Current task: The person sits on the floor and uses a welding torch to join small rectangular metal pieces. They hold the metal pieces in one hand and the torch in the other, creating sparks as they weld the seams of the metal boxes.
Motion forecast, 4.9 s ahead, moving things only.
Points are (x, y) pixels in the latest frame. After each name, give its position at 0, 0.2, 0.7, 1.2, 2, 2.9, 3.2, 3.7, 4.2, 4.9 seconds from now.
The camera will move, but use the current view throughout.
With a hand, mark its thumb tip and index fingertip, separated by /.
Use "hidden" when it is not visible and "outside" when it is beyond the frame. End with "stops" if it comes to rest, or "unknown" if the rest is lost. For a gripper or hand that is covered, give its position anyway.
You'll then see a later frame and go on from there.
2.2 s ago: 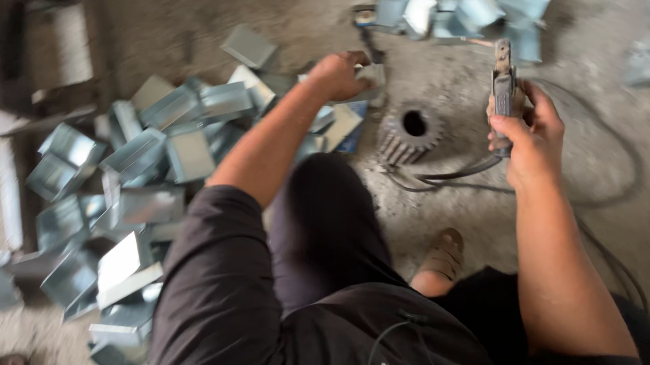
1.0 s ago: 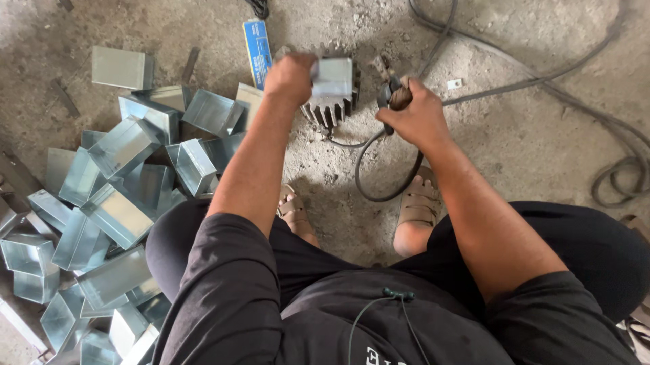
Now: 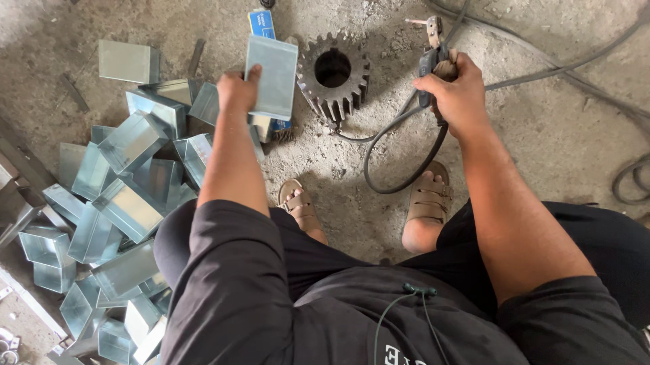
welding electrode holder: (434, 63) (428, 61) (429, 63) (428, 63) (429, 64) (394, 102) (391, 93) (387, 94) (385, 93) (390, 90)
galvanized sheet metal box: (271, 77) (333, 67) (337, 69) (343, 73) (341, 68) (331, 79) (329, 73) (332, 79) stops
left hand: (263, 65)/(247, 78) (315, 56)/(301, 66) (322, 60)/(313, 75) (342, 75)/(331, 57) (341, 90)/(352, 73) (316, 89)/(325, 58) (311, 82)/(317, 56) (309, 79)/(321, 60) (304, 79)/(322, 62) (311, 70)/(317, 61)
right hand: (418, 80)/(434, 71) (415, 79)/(428, 68) (419, 82)/(428, 70) (417, 82)/(429, 71) (416, 83)/(429, 69) (384, 112)/(400, 96) (381, 108)/(397, 79) (374, 108)/(396, 77) (374, 108)/(395, 78) (379, 110)/(392, 85)

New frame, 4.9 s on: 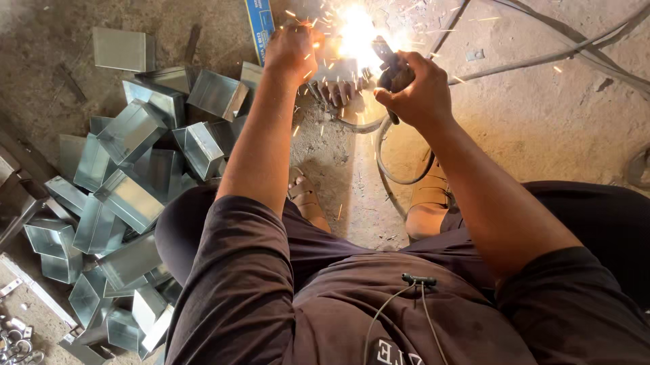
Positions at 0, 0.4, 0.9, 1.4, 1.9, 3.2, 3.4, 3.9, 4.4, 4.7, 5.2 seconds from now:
welding electrode holder: (390, 71) (403, 58) (408, 57) (413, 64) (401, 72) (398, 80) (399, 78) (404, 69) (407, 70) (410, 69) (401, 72)
galvanized sheet metal box: (334, 61) (331, 62) (327, 62) (333, 66) (332, 63) (332, 59) (333, 59) (332, 55) (323, 83) (312, 66) (330, 63)
left hand: (307, 53)/(313, 42) (306, 60)/(318, 40) (327, 90)/(330, 80) (298, 48)/(301, 48) (307, 70)/(315, 41) (308, 65)/(313, 42) (307, 63)/(311, 50) (307, 64)/(314, 40) (314, 48)/(328, 44) (287, 69)/(264, 49) (318, 65)/(321, 39)
right hand: (380, 93)/(393, 65) (388, 73)/(406, 48) (395, 72)/(415, 46) (399, 81)/(423, 50) (386, 86)/(405, 68) (390, 89)/(395, 73) (391, 89)/(396, 75) (391, 80)/(405, 72) (392, 79)/(406, 70) (396, 79)/(411, 70) (389, 82)/(404, 68)

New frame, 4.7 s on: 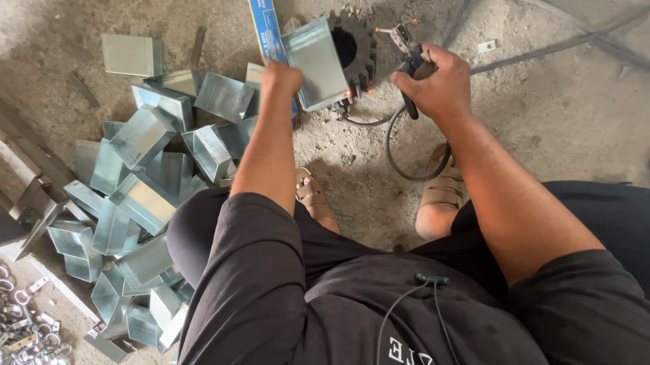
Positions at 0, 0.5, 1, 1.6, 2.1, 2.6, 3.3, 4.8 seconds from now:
welding electrode holder: (409, 63) (401, 66) (397, 73) (397, 75) (398, 75) (400, 77) (409, 82) (414, 64)
galvanized sheet metal box: (315, 64) (332, 60) (331, 59) (332, 59) (333, 58) (335, 59) hidden (336, 59)
left hand: (291, 68)/(268, 49) (319, 63)/(322, 37) (318, 70)/(315, 37) (317, 69)/(316, 39) (319, 69)/(316, 39) (320, 69)/(316, 41) (318, 65)/(310, 39) (317, 48)/(309, 11)
right hand: (395, 73)/(411, 64) (389, 77)/(404, 62) (385, 88)/(404, 58) (389, 90)/(406, 60) (389, 90)/(405, 63) (390, 93)/(405, 72) (398, 96)/(410, 91) (402, 68)/(412, 51)

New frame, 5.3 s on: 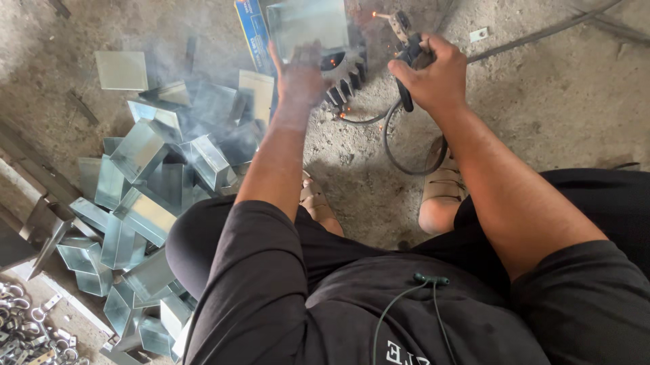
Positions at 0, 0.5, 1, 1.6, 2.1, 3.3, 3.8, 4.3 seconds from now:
welding electrode holder: (408, 53) (405, 55) (394, 65) (388, 63) (387, 63) (409, 35) (424, 31) (414, 42)
galvanized sheet metal box: (309, 27) (323, 54) (334, 56) (336, 52) (336, 54) (333, 70) hidden hidden
left hand: (323, 68)/(315, 33) (304, 48)/(306, 42) (308, 59)/(317, 40) (307, 51)/(320, 39) (306, 50)/(308, 44) (308, 77)/(316, 58) outside (293, 141)/(265, 130)
right hand: (396, 63)/(409, 55) (394, 62)/(409, 58) (380, 79)/(397, 60) (374, 80)/(390, 51) (372, 80)/(392, 46) (395, 37)/(422, 12) (404, 36)/(422, 22) (398, 46)/(411, 36)

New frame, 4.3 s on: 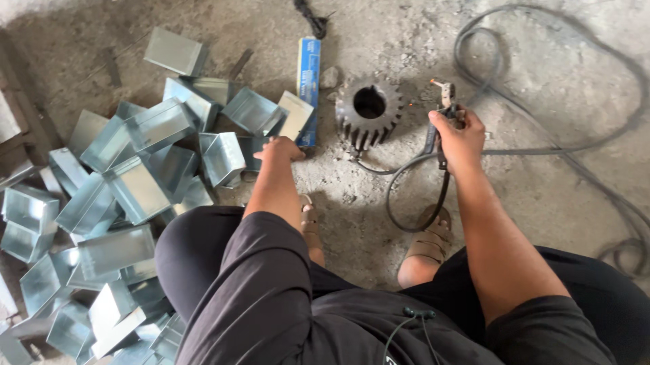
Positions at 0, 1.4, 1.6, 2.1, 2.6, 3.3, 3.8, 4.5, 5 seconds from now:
welding electrode holder: (446, 117) (447, 130) (444, 128) (431, 123) (427, 121) (431, 124) (450, 113) stops
galvanized sheet metal box: (254, 113) (352, 103) (367, 96) (375, 100) (378, 102) (380, 104) (381, 106) (377, 103) (384, 101)
left hand: (306, 158)/(282, 139) (370, 108)/(391, 85) (355, 86)/(361, 77) (358, 92)/(370, 81) (359, 94)/(373, 85) (362, 86)/(364, 81) (361, 96)/(370, 83) (365, 100)/(358, 77) (371, 102)/(378, 82)
right hand: (433, 114)/(444, 111) (433, 128)/(450, 120) (429, 128)/(447, 120) (416, 132)/(439, 110) (412, 131)/(433, 113) (417, 132)/(431, 118) (434, 118)/(447, 114) stops

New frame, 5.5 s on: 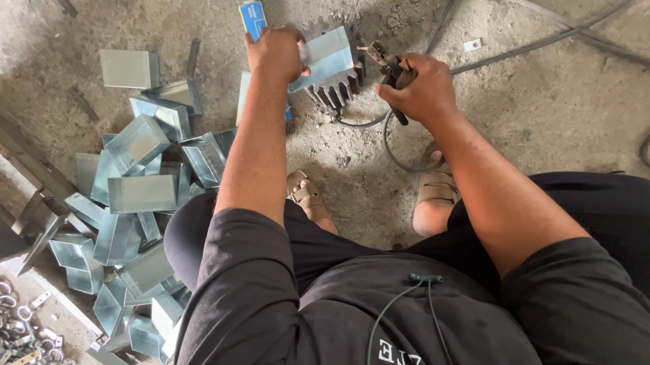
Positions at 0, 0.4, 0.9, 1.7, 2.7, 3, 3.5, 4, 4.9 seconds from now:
welding electrode holder: (391, 73) (388, 73) (386, 76) (393, 81) (406, 61) (405, 59) (397, 60) (384, 73) (383, 79)
left hand: (305, 74)/(300, 45) (304, 69)/(308, 45) (306, 71)/(309, 47) (300, 62)/(294, 40) (292, 80)/(267, 73) (288, 78)/(290, 81) (328, 60)/(328, 40) (303, 73)/(308, 54) (304, 67)/(298, 45)
right hand: (381, 88)/(396, 67) (380, 90)/(393, 73) (376, 91)/(393, 66) (388, 92)/(401, 88) (388, 70)/(409, 50) (391, 68)/(403, 57) (384, 68)/(399, 59) (372, 89)/(389, 61) (376, 95)/(383, 75)

